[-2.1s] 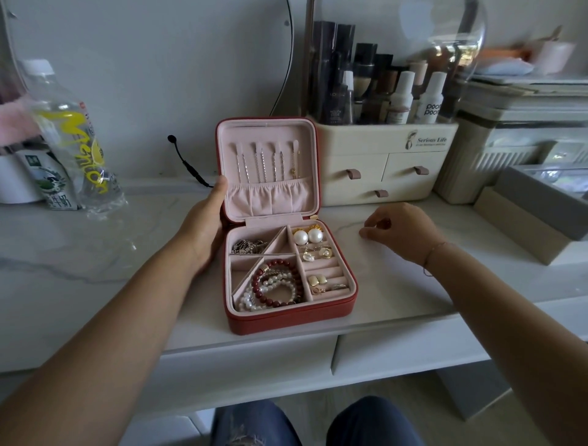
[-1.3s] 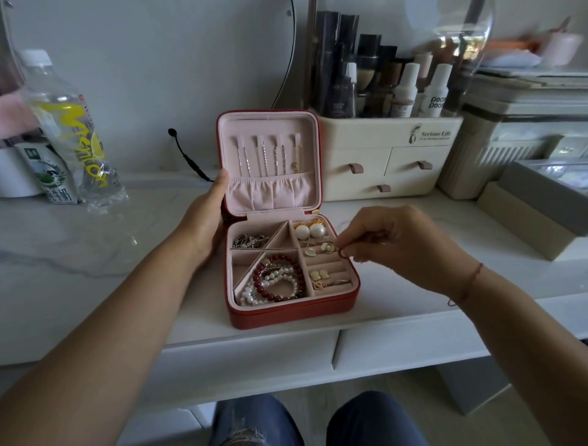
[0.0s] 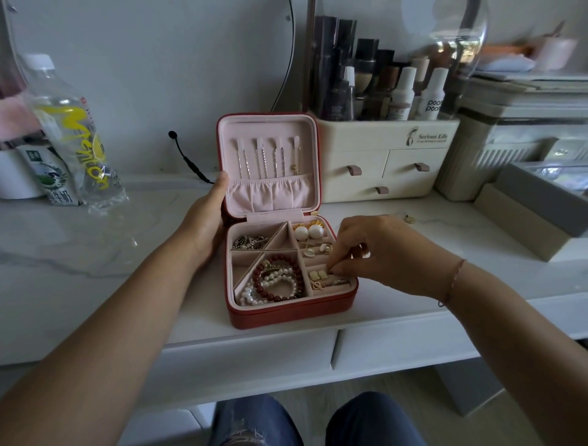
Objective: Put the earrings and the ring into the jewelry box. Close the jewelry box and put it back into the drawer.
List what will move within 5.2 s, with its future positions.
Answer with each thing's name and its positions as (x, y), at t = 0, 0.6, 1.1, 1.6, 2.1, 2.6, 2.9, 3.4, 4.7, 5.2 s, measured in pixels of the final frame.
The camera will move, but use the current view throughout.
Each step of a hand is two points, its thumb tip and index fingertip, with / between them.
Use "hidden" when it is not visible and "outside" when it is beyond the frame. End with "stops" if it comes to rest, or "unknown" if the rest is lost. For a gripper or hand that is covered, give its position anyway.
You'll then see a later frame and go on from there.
round black and gold earring: hidden (388, 221) (341, 238) (312, 264) stops
round black and gold earring: (408, 219) (408, 219) (408, 219) (408, 219) (408, 218) (408, 218) (400, 219) (381, 235) (331, 259) (330, 260)
left hand: (229, 171)/(253, 187) (229, 172)/(252, 190) (229, 171)/(253, 187) (229, 171)/(254, 187) (229, 171)/(253, 186) (230, 171)/(253, 189) (228, 171)/(253, 190) (229, 172)/(253, 189) (230, 170)/(253, 189) (194, 162)/(238, 175)
right hand: (331, 269)/(327, 267) (392, 225)/(386, 217) (344, 229)/(335, 225) (306, 257)/(304, 251) (313, 230)/(325, 233) (411, 218)/(409, 210) (403, 220)/(399, 218) (382, 234)/(384, 230) (343, 253)/(329, 253) (340, 179)/(321, 187)

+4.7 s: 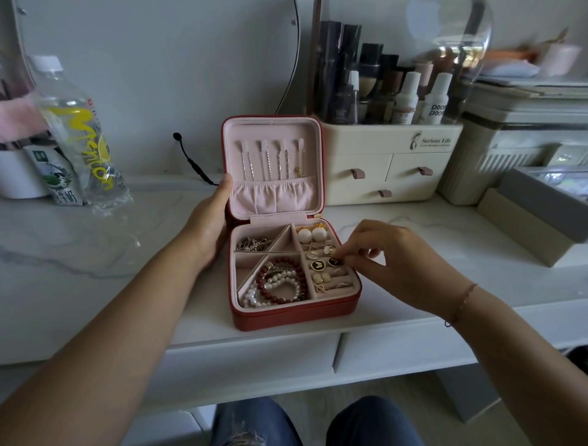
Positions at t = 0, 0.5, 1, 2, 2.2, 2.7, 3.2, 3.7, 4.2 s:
red jewelry box: (291, 260) (291, 260) (297, 264) (252, 257) (252, 258) (254, 260) (258, 260) (248, 259) (251, 255)
left hand: (234, 173)/(257, 191) (199, 164)/(242, 177) (224, 204)/(244, 202) (272, 234)/(265, 197) (272, 235)/(265, 199) (272, 234)/(267, 200) (274, 232)/(266, 198) (196, 297)/(185, 301) (201, 304)/(199, 306)
right hand: (346, 256)/(333, 256) (344, 182)/(325, 189) (384, 206)/(335, 210) (314, 237)/(299, 230) (315, 229)/(313, 232) (317, 291)/(309, 292) (218, 318)/(211, 308) (242, 300)/(249, 261) (240, 299)/(247, 257)

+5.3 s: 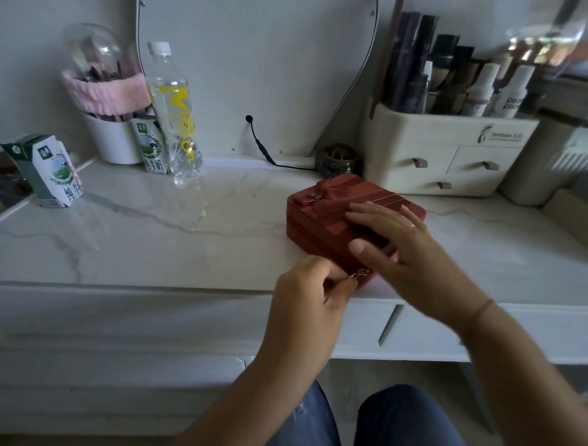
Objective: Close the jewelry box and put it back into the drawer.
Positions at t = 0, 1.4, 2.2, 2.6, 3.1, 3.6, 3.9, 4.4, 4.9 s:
red jewelry box: (351, 226) (368, 231) (378, 238) (378, 238) (378, 238) (378, 238) (365, 231) outside outside
white vanity drawer: (519, 333) (519, 333) outside outside outside outside stops
left hand: (354, 279)/(349, 283) (327, 178)/(341, 195) (475, 332)/(467, 300) (510, 354)/(471, 349) outside (369, 192)/(387, 190) (319, 174)/(335, 199) outside/(548, 269) outside
right hand: (352, 234)/(343, 211) (472, 264)/(449, 234) (511, 345)/(488, 341) outside outside (566, 256)/(516, 249) (430, 188)/(417, 214) outside outside

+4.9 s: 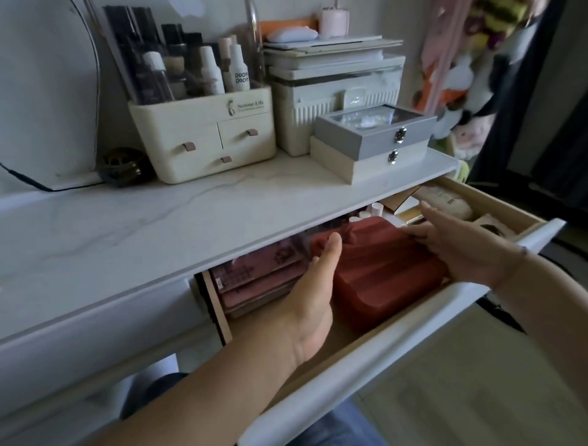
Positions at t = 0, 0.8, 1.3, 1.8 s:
red jewelry box: (380, 270) (370, 283) (370, 283) hidden
white vanity drawer: (441, 310) (438, 309) (377, 259) (349, 233)
left hand: (350, 231)/(334, 239) (360, 390)/(330, 272) (263, 288)/(237, 221) (208, 277)/(208, 243)
right hand: (415, 203)/(382, 239) (400, 362)/(372, 251) (324, 266)/(337, 200) (303, 236)/(322, 200)

